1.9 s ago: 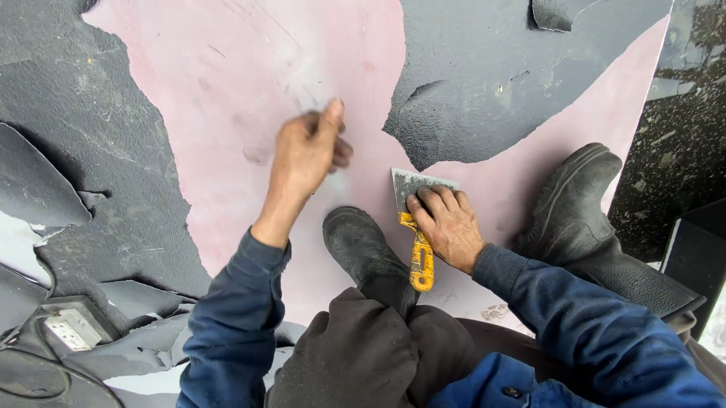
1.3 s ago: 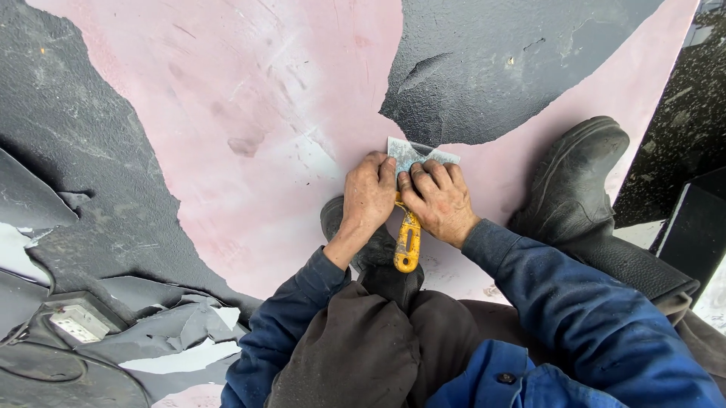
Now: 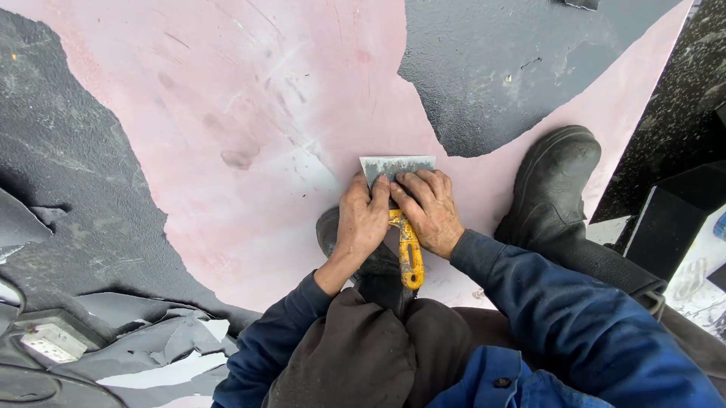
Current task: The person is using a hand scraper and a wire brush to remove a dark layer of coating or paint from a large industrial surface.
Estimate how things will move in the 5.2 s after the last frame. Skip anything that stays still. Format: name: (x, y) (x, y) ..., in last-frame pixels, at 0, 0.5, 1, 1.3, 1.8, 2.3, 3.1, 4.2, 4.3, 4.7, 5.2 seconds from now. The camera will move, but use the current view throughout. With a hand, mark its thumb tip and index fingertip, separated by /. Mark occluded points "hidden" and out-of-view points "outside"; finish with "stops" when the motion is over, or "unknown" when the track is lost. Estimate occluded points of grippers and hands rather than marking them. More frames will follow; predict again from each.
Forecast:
yellow-handled metal scraper: (399, 215) (413, 219) (428, 186) (424, 213) (418, 200) (412, 180) (415, 180) (404, 164) (402, 154) (397, 173) (391, 158)
left hand: (383, 178)/(381, 177) (401, 182)/(402, 188) (412, 140)/(416, 146) (408, 168)/(414, 169) (396, 158)/(405, 161) (388, 132)/(397, 131) (388, 134)/(395, 126) (378, 120)/(387, 112) (380, 106)/(390, 107) (371, 122)/(381, 122) (357, 112)/(366, 109)
right hand: (397, 213)/(391, 186) (414, 219)/(406, 193) (426, 179)/(416, 161) (428, 201)/(417, 182) (417, 188)/(405, 170) (418, 166)/(407, 148) (417, 161)/(408, 147) (405, 150)/(396, 136) (404, 142)/(397, 126) (400, 157)/(392, 139) (389, 143)/(381, 123)

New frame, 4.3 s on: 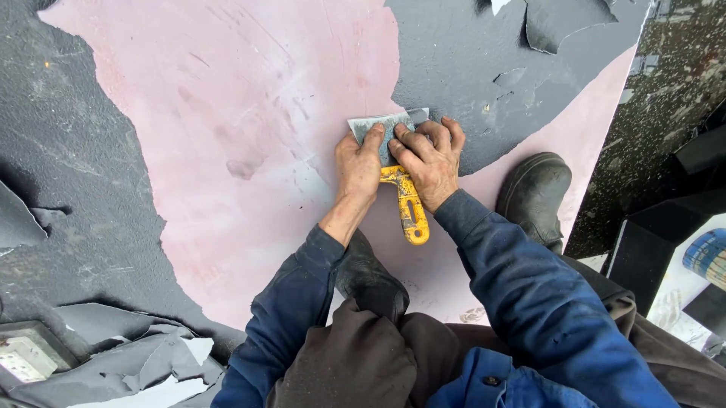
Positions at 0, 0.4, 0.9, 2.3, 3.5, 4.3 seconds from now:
yellow-handled metal scraper: (396, 172) (392, 188) (387, 174) (391, 101) (423, 128) (565, 185)
left hand: (377, 130)/(386, 132) (370, 141)/(378, 142) (358, 132)/(365, 131) (359, 63)/(365, 72) (370, 117)/(383, 112) (530, 176)/(517, 188)
right hand: (398, 162)/(392, 146) (395, 173)/(388, 156) (385, 162)/(379, 143) (392, 95)/(385, 77) (470, 194)/(479, 110) (629, 224)/(585, 185)

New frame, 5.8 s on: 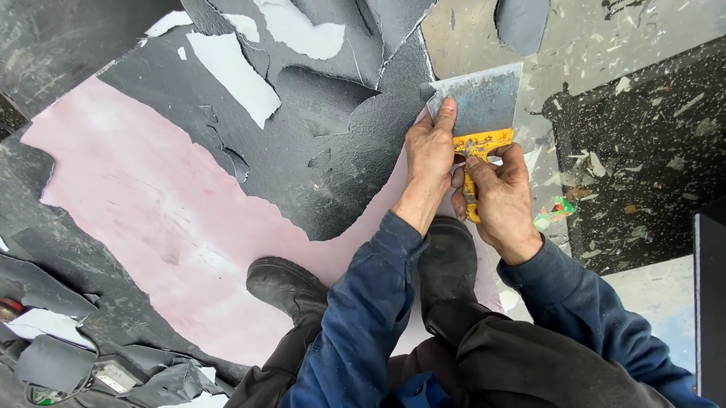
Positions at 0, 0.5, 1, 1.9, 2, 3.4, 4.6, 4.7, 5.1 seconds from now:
yellow-handled metal scraper: (479, 138) (455, 99) (474, 147) (468, 102) (463, 85) (479, 125) (469, 129) (456, 113) (486, 139)
left hand: (448, 103)/(462, 107) (420, 68)/(435, 91) (453, 114)/(460, 121) (440, 67)/(453, 87) (438, 57)/(450, 88) (455, 93)/(467, 105) (438, 108)/(456, 119) (420, 99)/(444, 115) (455, 134)/(471, 144)
right hand: (474, 162)/(480, 154) (450, 128)/(457, 120) (472, 167)/(472, 160) (462, 128)/(471, 120) (459, 106)/(464, 102) (480, 150)/(478, 137) (472, 156)/(475, 142) (457, 140)/(458, 127) (487, 168)/(486, 154)

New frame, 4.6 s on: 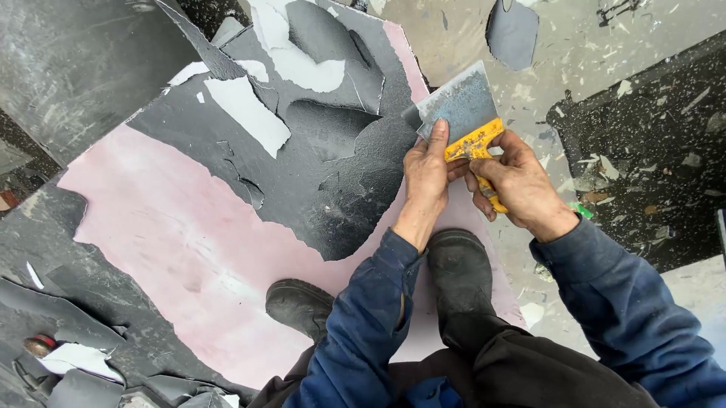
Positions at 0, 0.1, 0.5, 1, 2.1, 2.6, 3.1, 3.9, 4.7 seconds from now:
yellow-handled metal scraper: (471, 136) (457, 122) (487, 144) (484, 161) (413, 76) (417, 78) (383, 44) (437, 120) (477, 176)
left hand: (439, 119)/(458, 129) (421, 112)/(445, 126) (458, 142)/(475, 151) (453, 157)/(466, 158) (384, 74)/(390, 74) (381, 66)/(385, 72) (350, 54)/(361, 59) (409, 133)/(430, 137) (444, 180)/(461, 184)
right hand: (476, 161)/(477, 148) (460, 147)/(460, 135) (491, 171)/(488, 158) (487, 188)/(486, 175) (416, 103)/(419, 86) (417, 105)/(411, 98) (386, 68)/(381, 61) (446, 134)/(444, 135) (476, 201)/(474, 198)

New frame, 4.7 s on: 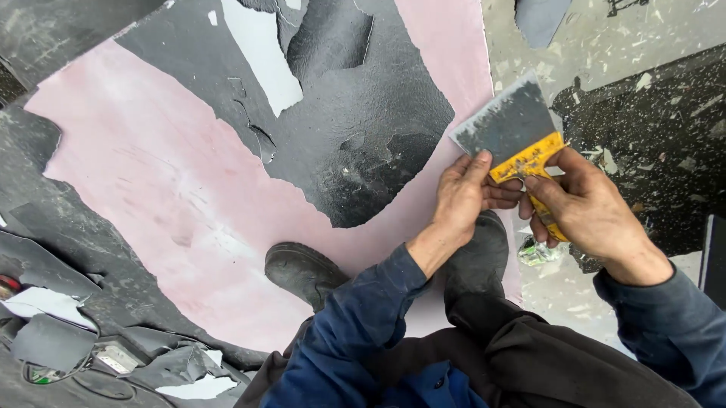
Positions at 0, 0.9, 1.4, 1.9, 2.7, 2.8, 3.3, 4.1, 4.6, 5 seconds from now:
yellow-handled metal scraper: (523, 153) (501, 140) (509, 154) (453, 115) (510, 96) (499, 92) (468, 63) outside outside outside
curved gray coating flake: (329, 36) (329, 36) (329, 36) (329, 36) (329, 36) (329, 36) (329, 36) outside outside outside
left hand: (481, 153)/(496, 160) (462, 137)/(480, 145) (471, 150)/(492, 153) (416, 113)/(428, 117) (452, 101)/(470, 124) (440, 101)/(459, 123) (426, 68)/(437, 82) outside outside outside
right hand: (523, 181)/(519, 176) (511, 169)/(502, 157) (518, 179)/(509, 164) (463, 147)/(458, 135) (511, 125)/(502, 116) (510, 122)/(503, 115) (481, 90)/(472, 82) (379, 11)/(372, 12) (382, 8)/(369, 19) outside

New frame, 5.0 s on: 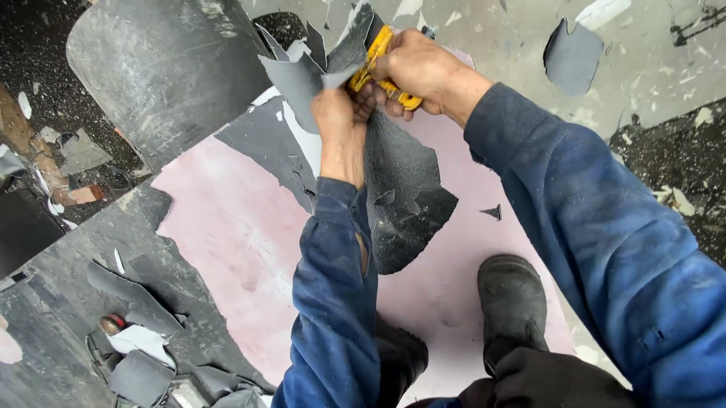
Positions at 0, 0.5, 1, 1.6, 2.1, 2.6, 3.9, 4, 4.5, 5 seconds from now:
yellow-handled metal scraper: (370, 57) (370, 82) (370, 58) (369, 34) (376, 55) (373, 63) (256, 118) (233, 123) (335, 54) (352, 79)
curved gray coating flake: (344, 59) (328, 92) (297, 54) (171, 154) hidden hidden hidden hidden hidden hidden
long curled gray coating strip: (295, 88) (295, 88) (295, 88) (295, 88) (295, 88) (295, 88) (232, 165) (223, 176) (103, 198) (130, 206)
left hand: (339, 68)/(357, 73) (350, 107)/(364, 107) (342, 69)/(303, 87) (246, 164)/(210, 173) (282, 181)/(241, 179) (279, 179)/(241, 176) (264, 196)/(254, 186) (261, 193)/(240, 183) (267, 181)/(231, 182) (279, 180)/(241, 180)
right hand: (379, 76)/(375, 91) (375, 113)/(374, 78) (376, 62)/(383, 43) (364, 51)/(367, 44) (376, 70)/(387, 61) (374, 82)/(374, 68) (252, 129)/(256, 123) (231, 133)/(233, 133) (328, 65)/(331, 55) (345, 87)/(347, 102)

